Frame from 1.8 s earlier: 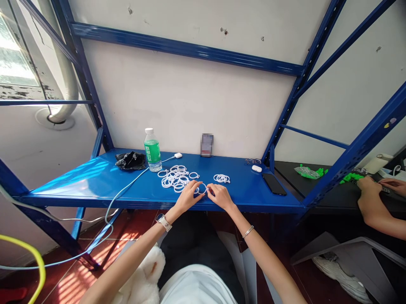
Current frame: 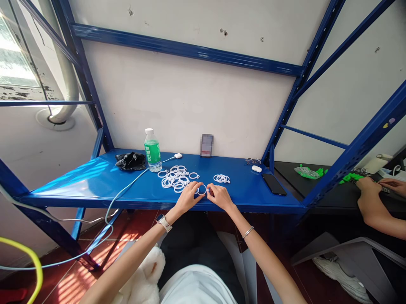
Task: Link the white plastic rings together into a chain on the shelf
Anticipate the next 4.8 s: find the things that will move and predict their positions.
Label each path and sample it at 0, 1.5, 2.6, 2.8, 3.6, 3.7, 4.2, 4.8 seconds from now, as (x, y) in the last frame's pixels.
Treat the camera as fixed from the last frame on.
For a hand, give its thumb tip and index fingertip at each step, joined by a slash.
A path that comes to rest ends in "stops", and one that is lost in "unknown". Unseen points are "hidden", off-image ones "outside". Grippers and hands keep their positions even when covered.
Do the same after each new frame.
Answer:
white plastic ring: (202, 189) (226, 180) hidden hidden hidden hidden hidden hidden
white plastic ring: (196, 191) (196, 191) (199, 188) (201, 189) (205, 193) (205, 193) (204, 190) (202, 186)
left hand: (204, 193)/(205, 185) (197, 188)/(203, 181) (199, 189)/(206, 182) (201, 190)/(206, 183) (206, 197)/(208, 197) (206, 196)/(208, 198) (203, 191)/(205, 192) (200, 185)/(199, 188)
right hand: (208, 191)/(207, 190) (226, 179)/(228, 181) (216, 185)/(217, 187) (216, 184)/(216, 187) (210, 189)/(204, 184) (210, 190)/(203, 186) (207, 192)/(205, 191) (207, 193)/(207, 191)

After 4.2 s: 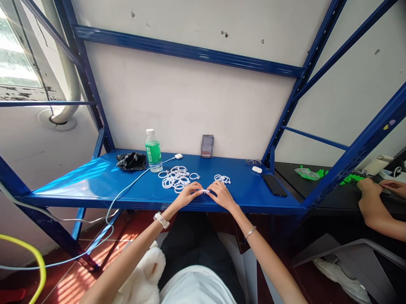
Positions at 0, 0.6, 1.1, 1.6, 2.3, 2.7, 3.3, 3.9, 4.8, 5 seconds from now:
left hand: (204, 191)/(206, 193) (201, 186)/(199, 189) (202, 187)/(199, 190) (203, 190)/(203, 187) (204, 193)/(204, 184) stops

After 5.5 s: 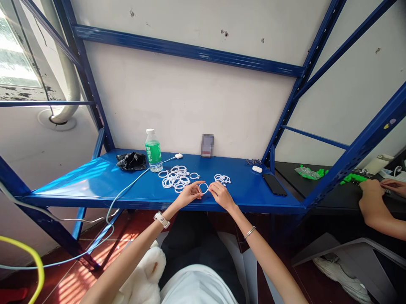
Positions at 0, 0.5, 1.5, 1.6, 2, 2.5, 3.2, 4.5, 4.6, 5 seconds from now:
white plastic ring: (204, 187) (204, 189) (213, 178) (213, 178) (213, 181) (209, 184) stops
white plastic ring: (194, 176) (194, 176) (194, 176) (194, 176) (194, 176) (194, 180) (203, 187) stops
left hand: (205, 193)/(206, 183) (205, 194)/(206, 184) (202, 190)/(202, 181) (203, 190)/(201, 180) (203, 190)/(199, 179) (198, 188)/(200, 185) (200, 190)/(207, 187) (201, 184)/(198, 196) stops
right hand: (210, 189)/(208, 192) (211, 188)/(209, 193) (218, 181)/(217, 183) (219, 181)/(218, 183) (219, 181)/(218, 183) (219, 182)/(218, 183) (210, 188)/(205, 182) (208, 190)/(206, 188) stops

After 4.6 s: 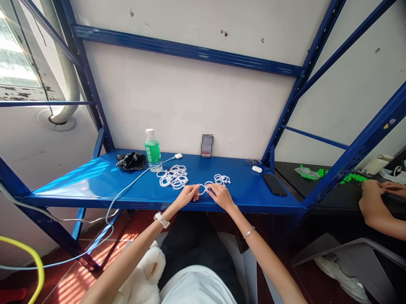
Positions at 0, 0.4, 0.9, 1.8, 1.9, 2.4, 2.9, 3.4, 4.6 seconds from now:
left hand: (201, 184)/(197, 196) (202, 186)/(200, 194) (206, 194)/(206, 184) stops

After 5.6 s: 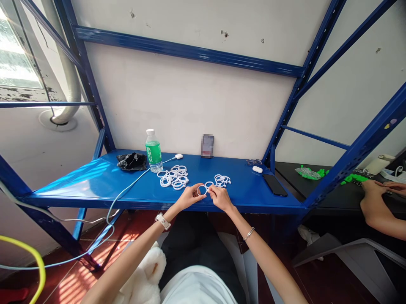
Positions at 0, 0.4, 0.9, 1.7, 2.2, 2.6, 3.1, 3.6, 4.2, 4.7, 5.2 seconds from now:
white plastic ring: (202, 190) (202, 190) (202, 189) (202, 190) (202, 188) (203, 189) (203, 189) (203, 189) (203, 188) (213, 184) (213, 184)
left hand: (207, 195)/(206, 186) (207, 195)/(206, 186) (207, 194)/(205, 186) (207, 194)/(206, 187) (207, 194)/(205, 185) (207, 194)/(205, 185) (207, 195)/(206, 186) (207, 194)/(206, 186) (206, 193)/(205, 183) (195, 186)/(199, 182) (184, 182)/(186, 182)
right hand: (209, 190)/(209, 194) (209, 190)/(208, 193) (208, 190)/(206, 189) (208, 190)/(206, 191) (207, 189)/(206, 188) (209, 189)/(207, 189) (209, 189)/(208, 192) (210, 189)/(209, 192) (209, 189)/(205, 189) (215, 186)/(212, 186) (214, 186)/(211, 186)

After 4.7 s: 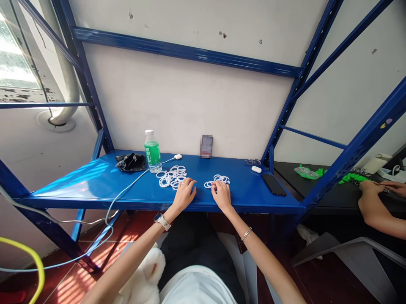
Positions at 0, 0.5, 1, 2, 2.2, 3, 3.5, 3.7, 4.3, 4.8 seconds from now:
white plastic ring: hidden hidden hidden (184, 180) (189, 180) (199, 188) stops
left hand: (195, 186)/(198, 182) (183, 183)/(185, 182) (184, 183)/(186, 182) (184, 179)/(188, 178) (190, 181)/(193, 180) (203, 191)/(204, 186) (204, 192)/(204, 183) stops
right hand: (215, 186)/(211, 187) (213, 186)/(210, 186) (213, 186)/(211, 186) (213, 186)/(211, 185) (212, 186)/(211, 183) (206, 189)/(204, 190) stops

